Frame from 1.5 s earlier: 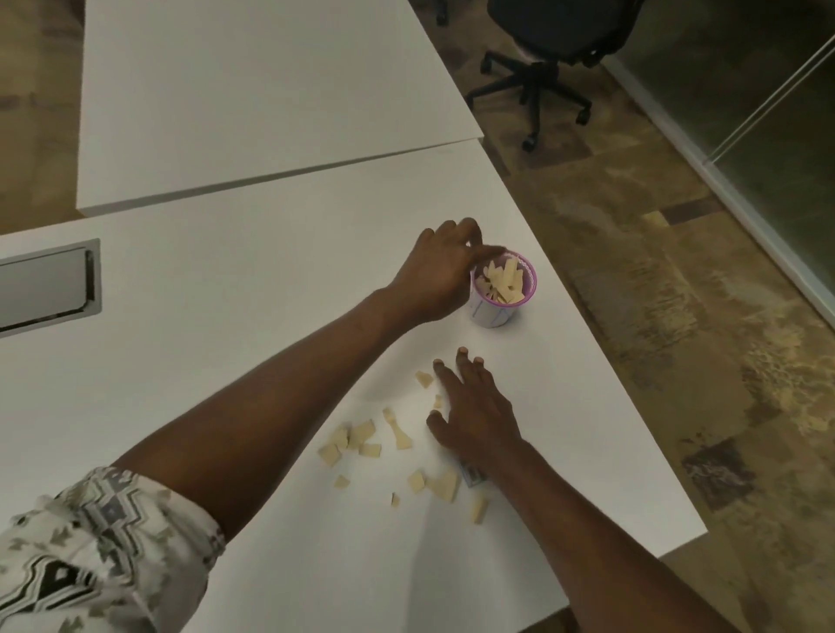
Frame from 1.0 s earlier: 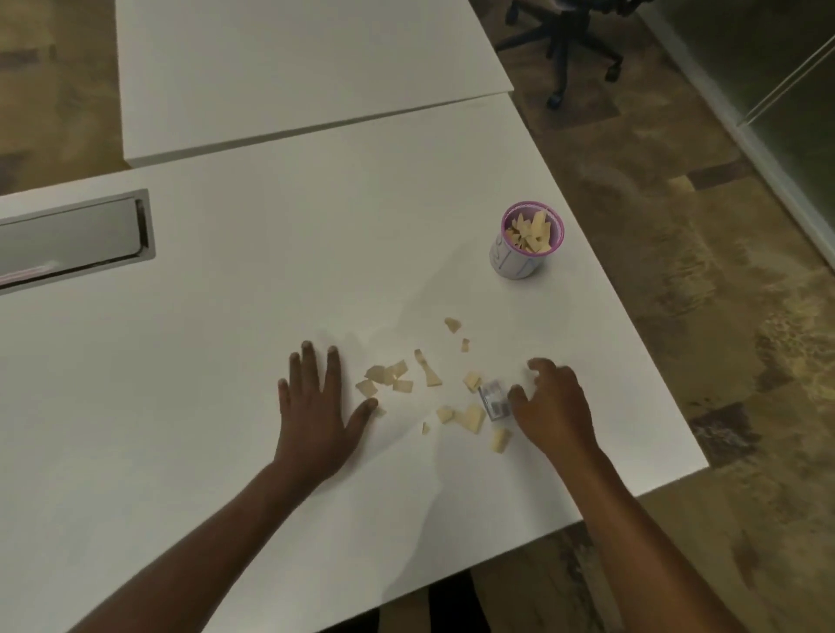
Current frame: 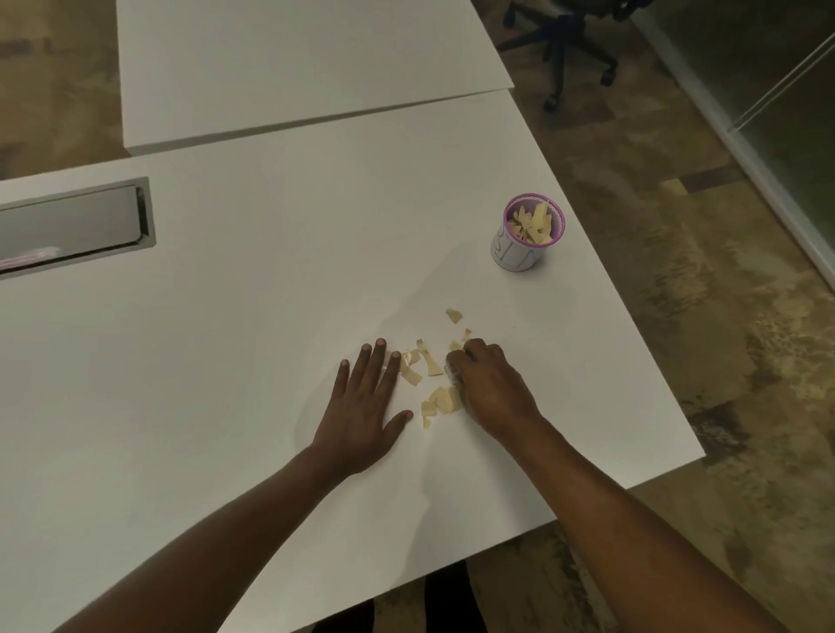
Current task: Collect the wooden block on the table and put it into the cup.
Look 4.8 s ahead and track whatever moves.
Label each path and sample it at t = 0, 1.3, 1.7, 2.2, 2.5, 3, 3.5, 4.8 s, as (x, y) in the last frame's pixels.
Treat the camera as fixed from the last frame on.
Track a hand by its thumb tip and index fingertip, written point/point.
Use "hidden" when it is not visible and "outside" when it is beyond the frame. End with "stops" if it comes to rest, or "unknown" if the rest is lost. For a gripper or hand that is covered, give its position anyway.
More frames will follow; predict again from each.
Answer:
bunch of flat wooden pieces: (408, 365) (412, 371) hidden hidden hidden (431, 291) (528, 190) (530, 218)
bunch of wooden spoon fragments: (429, 360) (429, 360) (428, 376) (439, 377) (445, 378) (505, 298) (542, 208) (534, 219)
left hand: (407, 408)/(392, 353) (394, 363)/(399, 360) (400, 367)/(407, 342) (393, 368)/(403, 358) (384, 362)/(398, 368) (431, 293)/(437, 286) (520, 192)/(528, 182) (525, 247)/(519, 225)
right hand: (469, 377)/(457, 364) (445, 359)/(438, 310) (457, 411)/(421, 370) (452, 396)/(437, 392) (454, 380)/(444, 382) (503, 299)/(506, 296) (549, 211)/(548, 204) (525, 263)/(531, 228)

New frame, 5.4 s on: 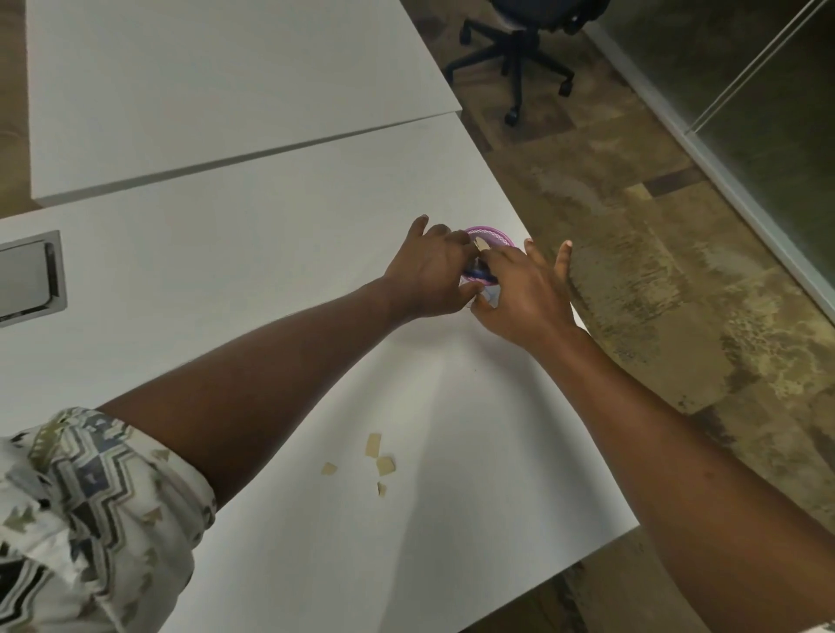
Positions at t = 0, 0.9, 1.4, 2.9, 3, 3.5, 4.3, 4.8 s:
bunch of small wooden chips: (382, 462) (382, 462) hidden (383, 482) hidden hidden hidden (457, 328)
left hand: (482, 281)/(472, 262) (307, 495)/(302, 468) (314, 494)/(323, 457) (319, 480)/(315, 474) (314, 483)/(306, 483) (304, 539)/(298, 536) (304, 538)/(297, 540) (320, 376)/(319, 385)
right hand: (474, 291)/(479, 258) (384, 537)/(374, 523) (383, 457)/(360, 415) (385, 481)/(379, 483) (376, 501)/(369, 506) (408, 519)/(381, 523) (372, 494)/(365, 495) (444, 345)/(453, 341)

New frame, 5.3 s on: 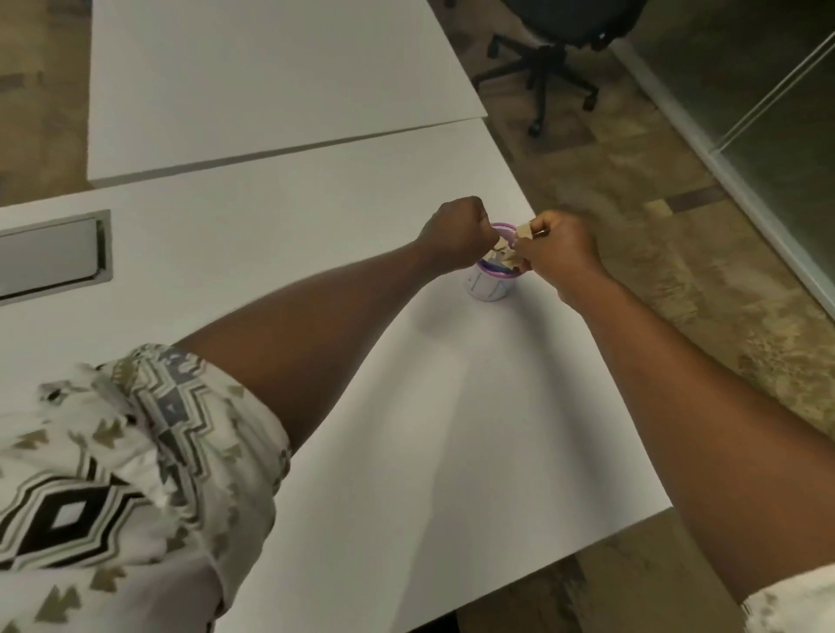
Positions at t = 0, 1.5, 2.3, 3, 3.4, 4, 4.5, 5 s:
thin wooden splinter: hidden hidden (337, 410) hidden hidden (404, 343) (488, 260) (501, 239)
left hand: (486, 226)/(481, 231) (297, 446)/(274, 395) (296, 446)/(272, 395) (296, 447)/(274, 395) (297, 446)/(274, 396) (297, 449)/(274, 397) (330, 419)/(312, 366) (394, 375)/(377, 328)
right hand: (509, 242)/(519, 239) (370, 461)/(384, 420) (344, 415)/(340, 404) (345, 405)/(343, 400) (348, 408)/(348, 407) (409, 340)/(412, 336) (493, 257)/(498, 253) (511, 235)/(514, 233)

